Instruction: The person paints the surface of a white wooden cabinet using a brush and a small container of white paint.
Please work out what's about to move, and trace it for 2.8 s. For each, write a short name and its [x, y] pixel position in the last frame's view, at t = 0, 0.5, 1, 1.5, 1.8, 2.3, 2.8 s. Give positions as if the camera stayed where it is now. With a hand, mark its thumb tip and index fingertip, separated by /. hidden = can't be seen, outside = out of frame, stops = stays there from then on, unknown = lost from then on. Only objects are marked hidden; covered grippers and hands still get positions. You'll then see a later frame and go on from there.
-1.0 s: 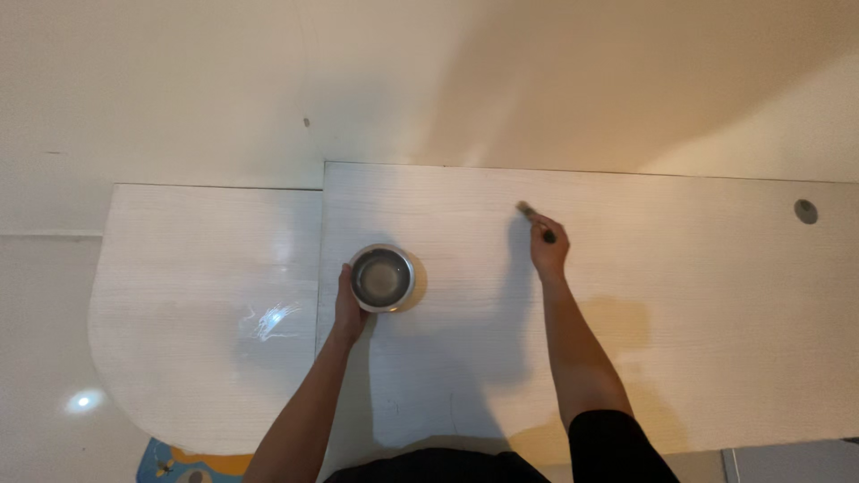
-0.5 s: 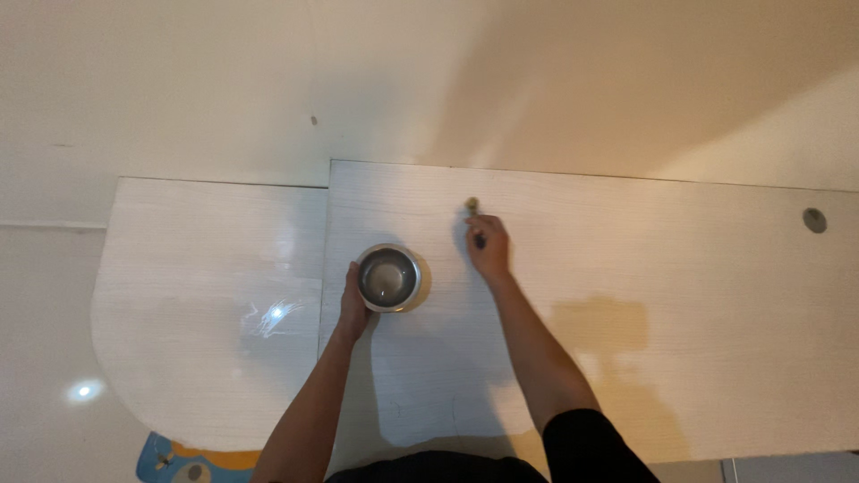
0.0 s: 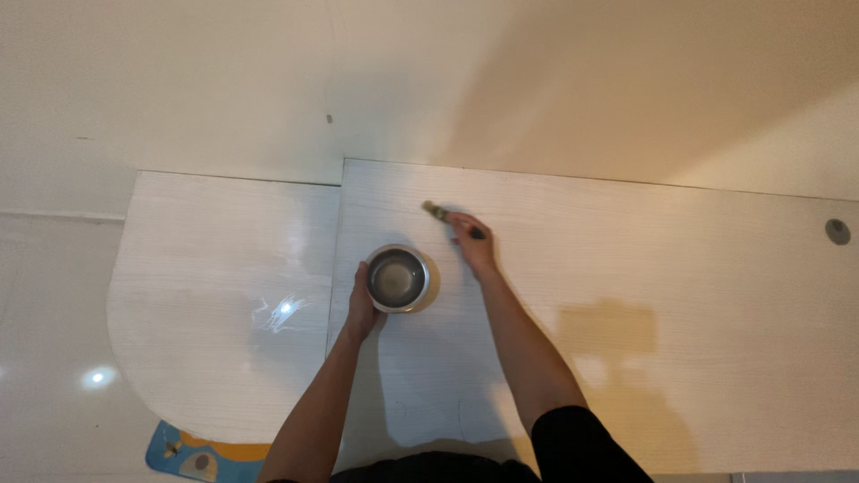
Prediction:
small paintbrush with dark handle: [451, 219] [566, 215] [448, 213] [500, 210] [558, 211] [454, 205] [505, 207]
right hand: [453, 222]/[448, 217] [561, 218]/[562, 211] [446, 222]/[444, 212] [502, 212]/[500, 208] [553, 216]/[552, 208] [452, 217]/[451, 206] [505, 208]/[502, 202]

